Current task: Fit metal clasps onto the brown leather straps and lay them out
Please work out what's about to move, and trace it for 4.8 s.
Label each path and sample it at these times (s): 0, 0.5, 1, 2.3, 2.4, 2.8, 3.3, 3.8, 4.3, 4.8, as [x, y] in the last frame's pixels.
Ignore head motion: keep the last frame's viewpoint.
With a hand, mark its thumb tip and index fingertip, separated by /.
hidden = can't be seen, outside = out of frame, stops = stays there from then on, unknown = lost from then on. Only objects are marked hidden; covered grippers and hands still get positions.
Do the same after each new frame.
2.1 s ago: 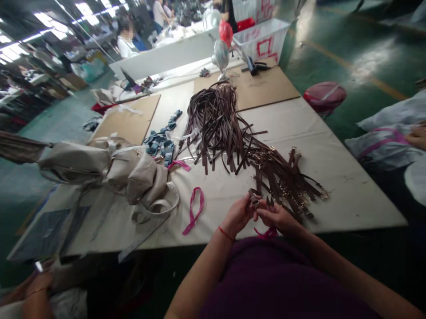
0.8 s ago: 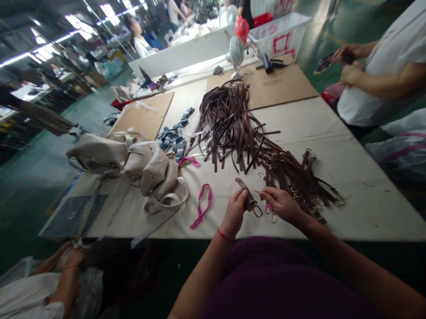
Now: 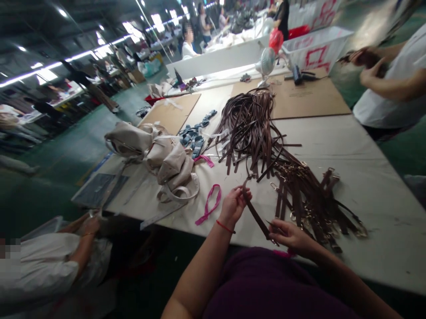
brown leather strap with metal clasp: [256, 215] [250, 214] [245, 195] [249, 209] [250, 207] [253, 203] [251, 201] [249, 200] [244, 207] [247, 206]
thread snips with pink ribbon: [275, 226] [277, 227] [270, 189] [266, 198] [265, 201] [265, 199] [266, 197] [267, 201] [264, 201] [272, 198]
left hand: [242, 190]/[243, 188] [240, 189]/[238, 187] [248, 195]/[250, 193] [253, 201]/[255, 206] [254, 200]/[255, 205] [256, 201]/[258, 202] [255, 202]/[257, 202] [250, 201]/[253, 203] [253, 204]/[255, 208] [250, 206]/[253, 206]
right hand: [270, 234]/[273, 237] [272, 234]/[276, 238] [267, 187]/[263, 184] [265, 201]/[265, 202] [261, 204]/[262, 206] [260, 202]/[260, 203] [265, 200]/[267, 206] [264, 204]/[268, 207] [260, 202]/[264, 206] [270, 201]/[269, 207]

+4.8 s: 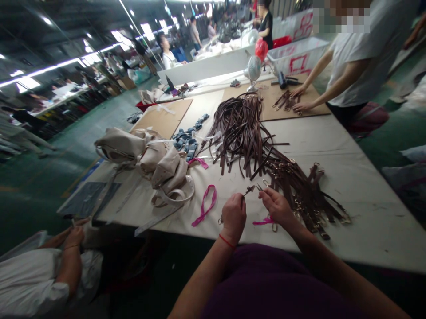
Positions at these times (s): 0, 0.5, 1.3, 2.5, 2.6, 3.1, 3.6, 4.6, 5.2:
brown leather strap with metal clasp: [240, 200] [242, 199] [248, 197] [245, 202] [245, 203] [242, 205] [244, 206] [242, 207] [234, 203]
thread snips with pink ribbon: [262, 191] [266, 188] [258, 194] [255, 194] [255, 194] [256, 193] [255, 194] [257, 205] [263, 212]
left hand: [243, 200]/[246, 200] [248, 200]/[250, 195] [248, 194]/[249, 197] [249, 195]/[249, 197] [249, 195]/[250, 197] [246, 192]/[247, 196] [246, 193]/[247, 196] [234, 192]/[236, 188] [209, 188]/[209, 186]
right hand: [260, 193]/[260, 199] [258, 189]/[256, 188] [252, 196]/[256, 199] [252, 194]/[255, 202] [252, 193]/[255, 202] [254, 194]/[255, 201] [251, 195]/[255, 201] [252, 208]/[247, 211] [262, 221]/[259, 222]

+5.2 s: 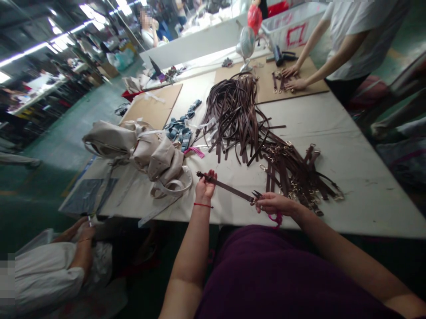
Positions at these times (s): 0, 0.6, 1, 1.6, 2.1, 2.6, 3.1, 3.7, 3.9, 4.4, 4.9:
brown leather strap with metal clasp: [229, 189] [242, 186] [243, 167] stops
brown leather strap with metal clasp: hidden hidden hidden [268, 181] [268, 181] [252, 198] [246, 189] [248, 189] [245, 193] [249, 188] [245, 190]
thread snips with pink ribbon: [258, 196] [257, 199] [275, 192] [290, 187] [282, 182] [268, 208] [262, 175] [260, 163] [260, 172] [256, 180] [256, 179]
left hand: [205, 177]/[205, 175] [221, 178]/[222, 176] [228, 167]/[227, 168] [239, 201]/[239, 203] [243, 195]/[243, 200] [242, 178]/[243, 175] [247, 182]/[250, 178] [250, 180]/[253, 183] stops

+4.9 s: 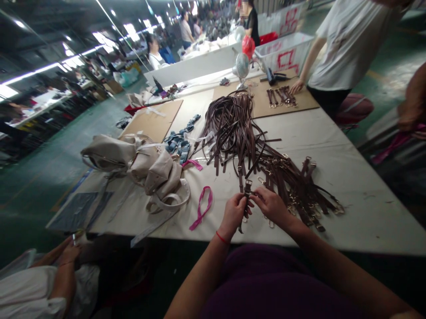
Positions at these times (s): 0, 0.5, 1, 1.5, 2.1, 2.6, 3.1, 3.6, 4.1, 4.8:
brown leather strap with metal clasp: [244, 206] [246, 203] [242, 205] [234, 205] [237, 195] [251, 207] [247, 204] [239, 202] [237, 198] [237, 190]
thread snips with pink ribbon: [255, 194] [254, 196] [258, 196] [261, 219] [261, 198] [265, 183] [262, 188] [252, 200] [256, 204] [267, 210]
left hand: [248, 198]/[250, 199] [248, 198]/[251, 200] [241, 192]/[244, 194] [212, 187]/[212, 184] [217, 188]/[218, 187] [252, 193]/[255, 193] [241, 192]/[245, 191] [224, 189]/[228, 188] [228, 188]/[230, 189] [238, 192]/[238, 189]
right hand: [251, 196]/[255, 199] [252, 195]/[256, 202] [252, 197]/[250, 197] [258, 228]/[261, 233] [256, 204]/[255, 206] [260, 180]/[253, 190] [255, 193]/[252, 197] [247, 211]/[242, 211] [253, 215]/[250, 217] [262, 214]/[262, 217]

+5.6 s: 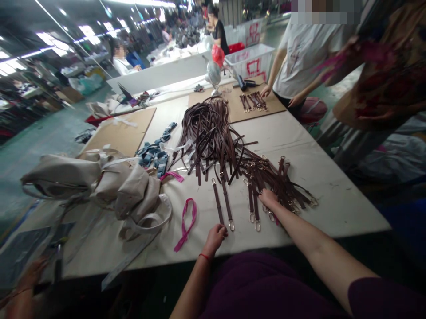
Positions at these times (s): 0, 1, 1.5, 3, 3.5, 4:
brown leather strap with metal clasp: hidden [210, 200] [235, 231] [231, 226] stops
thread snips with pink ribbon: [264, 198] [252, 195] [241, 193] [240, 205] [248, 200] [241, 222]
left hand: [225, 228]/[226, 230] [220, 200]/[219, 198] [241, 213]/[242, 212] [235, 212]/[238, 211] [226, 208]/[232, 207] [219, 206]/[222, 203]
right hand: [260, 196]/[261, 195] [244, 223]/[244, 222] [232, 198]/[235, 202] [237, 207]/[238, 208] [244, 202]/[245, 205] [233, 232]/[234, 231]

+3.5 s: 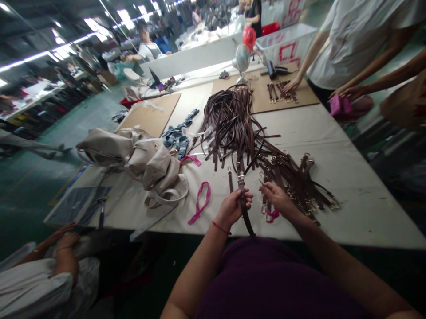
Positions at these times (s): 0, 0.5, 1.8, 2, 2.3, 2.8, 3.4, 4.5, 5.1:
brown leather strap with metal clasp: [245, 211] [244, 210] [237, 201] [237, 202] [241, 203] [244, 205] [241, 204] [244, 205] [246, 203]
thread snips with pink ribbon: [264, 187] [254, 206] [250, 202] [248, 211] [257, 211] [258, 214] [252, 191] stops
left hand: [242, 191]/[247, 191] [234, 189]/[238, 187] [229, 182]/[232, 183] [231, 186]/[231, 181] [234, 194]/[228, 181] [233, 191]/[234, 184] [244, 192]/[247, 194] [249, 192]/[251, 194] [250, 193]/[253, 194]
right hand: [260, 188]/[260, 192] [246, 213]/[246, 213] [242, 212]/[240, 207] [243, 218]/[243, 218] [251, 216]/[252, 221] [250, 219]/[252, 224] [252, 195]/[252, 194] [252, 189]/[252, 194] [251, 194]/[253, 195]

